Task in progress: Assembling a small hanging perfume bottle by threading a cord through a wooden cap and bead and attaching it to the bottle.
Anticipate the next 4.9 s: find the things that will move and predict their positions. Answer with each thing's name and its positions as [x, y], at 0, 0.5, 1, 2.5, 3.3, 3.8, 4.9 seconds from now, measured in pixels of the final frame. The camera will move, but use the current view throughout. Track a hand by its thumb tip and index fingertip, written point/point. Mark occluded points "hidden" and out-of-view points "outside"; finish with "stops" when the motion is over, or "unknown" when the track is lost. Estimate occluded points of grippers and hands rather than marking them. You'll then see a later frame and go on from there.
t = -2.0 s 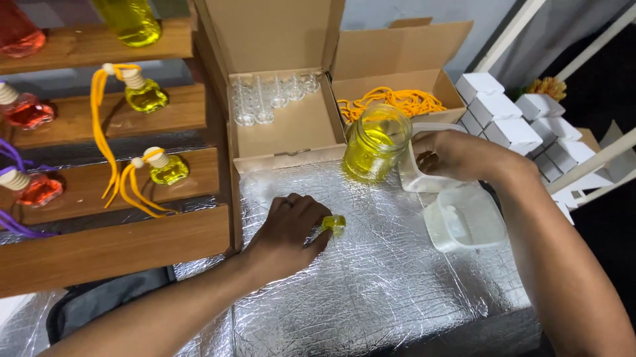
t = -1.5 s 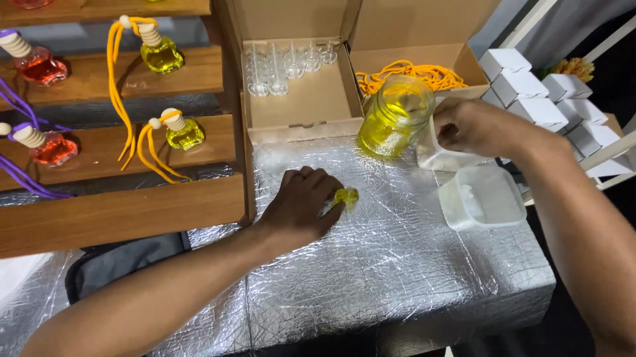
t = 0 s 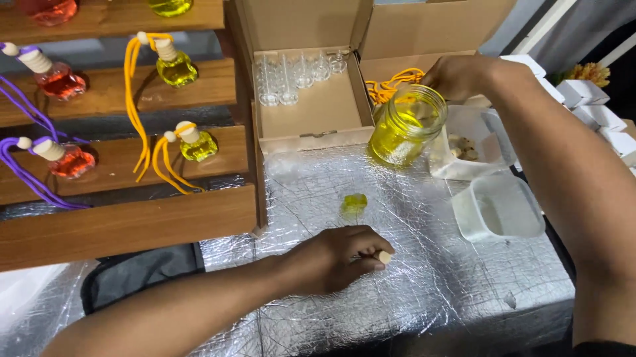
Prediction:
wooden cap: [384, 257] [383, 256] [382, 242] [343, 183] [341, 190] hidden [340, 257]
orange cord: hidden [457, 53] hidden [416, 214] [419, 213] [429, 222] [429, 222]
left hand: [381, 265]/[387, 253] [379, 263]/[386, 253] [379, 252]/[386, 234] [349, 189]/[346, 174] [352, 189]/[348, 173] [323, 257]/[325, 241] [335, 262]/[340, 241]
right hand: [431, 98]/[418, 99] [454, 33]/[441, 34] unknown

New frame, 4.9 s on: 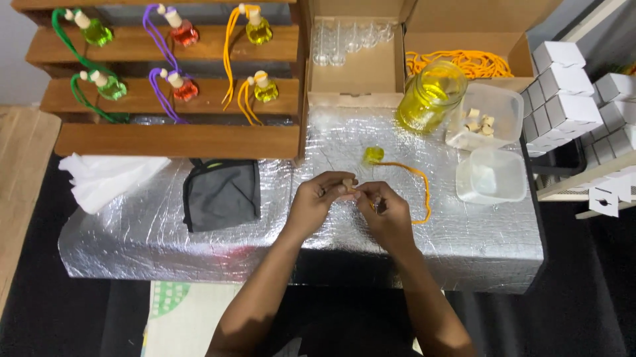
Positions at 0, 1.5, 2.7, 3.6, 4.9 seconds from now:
right hand: [357, 196]/[358, 194] [363, 189]/[360, 185] [362, 189]/[369, 182] [352, 193]/[355, 177] [353, 193]/[355, 180]

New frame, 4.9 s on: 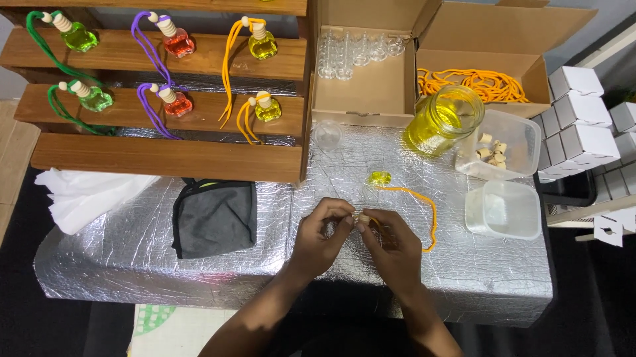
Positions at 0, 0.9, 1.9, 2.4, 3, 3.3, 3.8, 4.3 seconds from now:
wooden cap: [361, 217] [368, 213] [374, 212] [379, 210] [385, 207] [382, 210] stops
left hand: [353, 220]/[355, 212] [349, 219]/[362, 205] [346, 226]/[367, 205] [351, 236]/[374, 204] [352, 243]/[379, 203] [358, 223]/[374, 203] [363, 220]/[371, 206] [362, 228]/[374, 201]
right hand: [361, 227]/[363, 213] [365, 224]/[369, 205] [370, 222]/[375, 205] [376, 220]/[381, 201] [382, 217]/[388, 199] [378, 219]/[382, 202] stops

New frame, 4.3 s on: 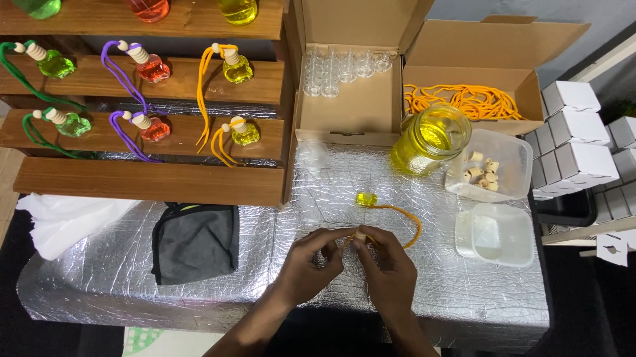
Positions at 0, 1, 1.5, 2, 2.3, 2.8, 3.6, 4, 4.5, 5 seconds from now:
wooden cap: [360, 236] [364, 236] [367, 233] [352, 239] [353, 238] [360, 235] [346, 250] [348, 269] [386, 201] [368, 182]
orange cord: [416, 236] [413, 238] [413, 238] [410, 238] [409, 236] [409, 238] [394, 245] [380, 251] [387, 256] [379, 233]
left hand: [342, 255]/[353, 229] [339, 265]/[356, 231] [343, 268]/[359, 232] [343, 250]/[348, 244] [339, 255]/[348, 245] [341, 264]/[355, 235] [336, 255]/[343, 220] [335, 282]/[353, 252] [331, 281]/[353, 253] [343, 192]/[349, 175]
right hand: [355, 246]/[360, 228] [362, 245]/[367, 227] [365, 244]/[371, 224] [351, 248]/[353, 230] [351, 247]/[354, 231] [356, 245]/[360, 230] [347, 259]/[348, 245] [344, 279]/[351, 268] [384, 213]/[390, 195] [367, 191]/[368, 173]

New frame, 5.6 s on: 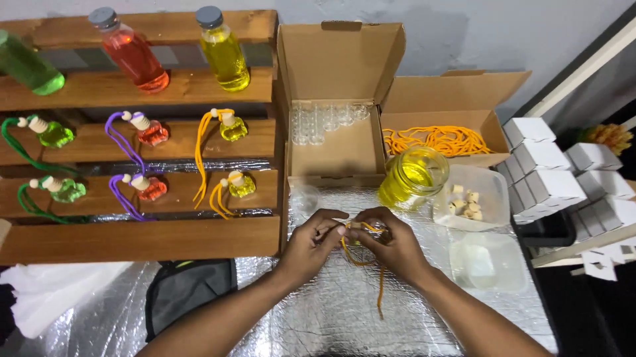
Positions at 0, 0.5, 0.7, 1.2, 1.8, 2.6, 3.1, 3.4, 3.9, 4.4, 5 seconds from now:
small glass bottle of yellow perfume: [354, 240] [354, 240] [354, 240] [354, 240] [354, 240] [354, 240] [361, 239] [347, 219] [343, 215] stops
wooden cap: [355, 225] [354, 223] [354, 221] [357, 223] [357, 221] [369, 222] [378, 222] [377, 221] [373, 221] [375, 219] [363, 233]
orange cord: [374, 230] [369, 227] [369, 225] [382, 267] [383, 259] [375, 243] [379, 243] [378, 241] [376, 242] [377, 240] [370, 248]
left hand: [342, 228]/[347, 228] [342, 229]/[349, 223] [342, 229]/[351, 222] [342, 229]/[353, 221] [338, 231]/[351, 215] [340, 236]/[345, 221] [337, 254]/[358, 248] [332, 241]/[350, 225] [332, 239]/[346, 222] [330, 238]/[334, 230] [328, 231]/[332, 228]
right hand: [350, 232]/[356, 216] [355, 233]/[357, 220] [357, 234]/[356, 218] [360, 230]/[359, 220] [361, 224]/[359, 214] [373, 225]/[371, 216] [383, 226]/[381, 215] [382, 224]/[380, 213] [378, 224]/[376, 213] [378, 222]/[376, 212] [366, 238]/[363, 230]

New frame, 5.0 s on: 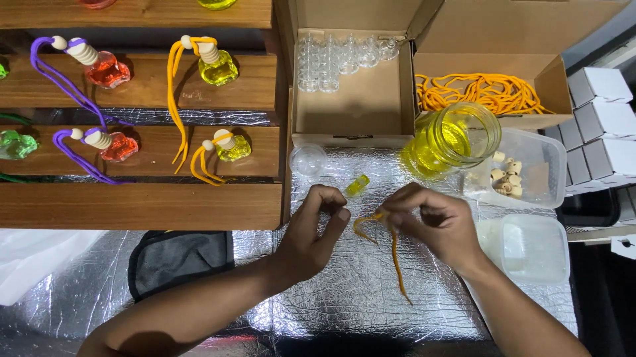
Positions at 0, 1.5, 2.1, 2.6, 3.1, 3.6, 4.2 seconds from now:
wooden cap: [385, 213] [387, 204] [397, 199] [401, 193] [375, 213] [378, 212] [382, 209]
orange cord: [393, 233] [376, 233] [380, 245] [387, 256] [388, 249] [388, 244] [390, 236]
left hand: [342, 210]/[347, 205] [370, 246]/[382, 230] [377, 262]/[387, 256] [382, 280]/[390, 273] [356, 220]/[369, 207] [357, 224]/[371, 209] [353, 227]/[374, 207]
right hand: [388, 219]/[386, 210] [391, 209]/[388, 200] [401, 201]/[402, 196] [405, 196]/[405, 185] [381, 218]/[378, 207] [382, 217]/[379, 208] [386, 213]/[384, 204]

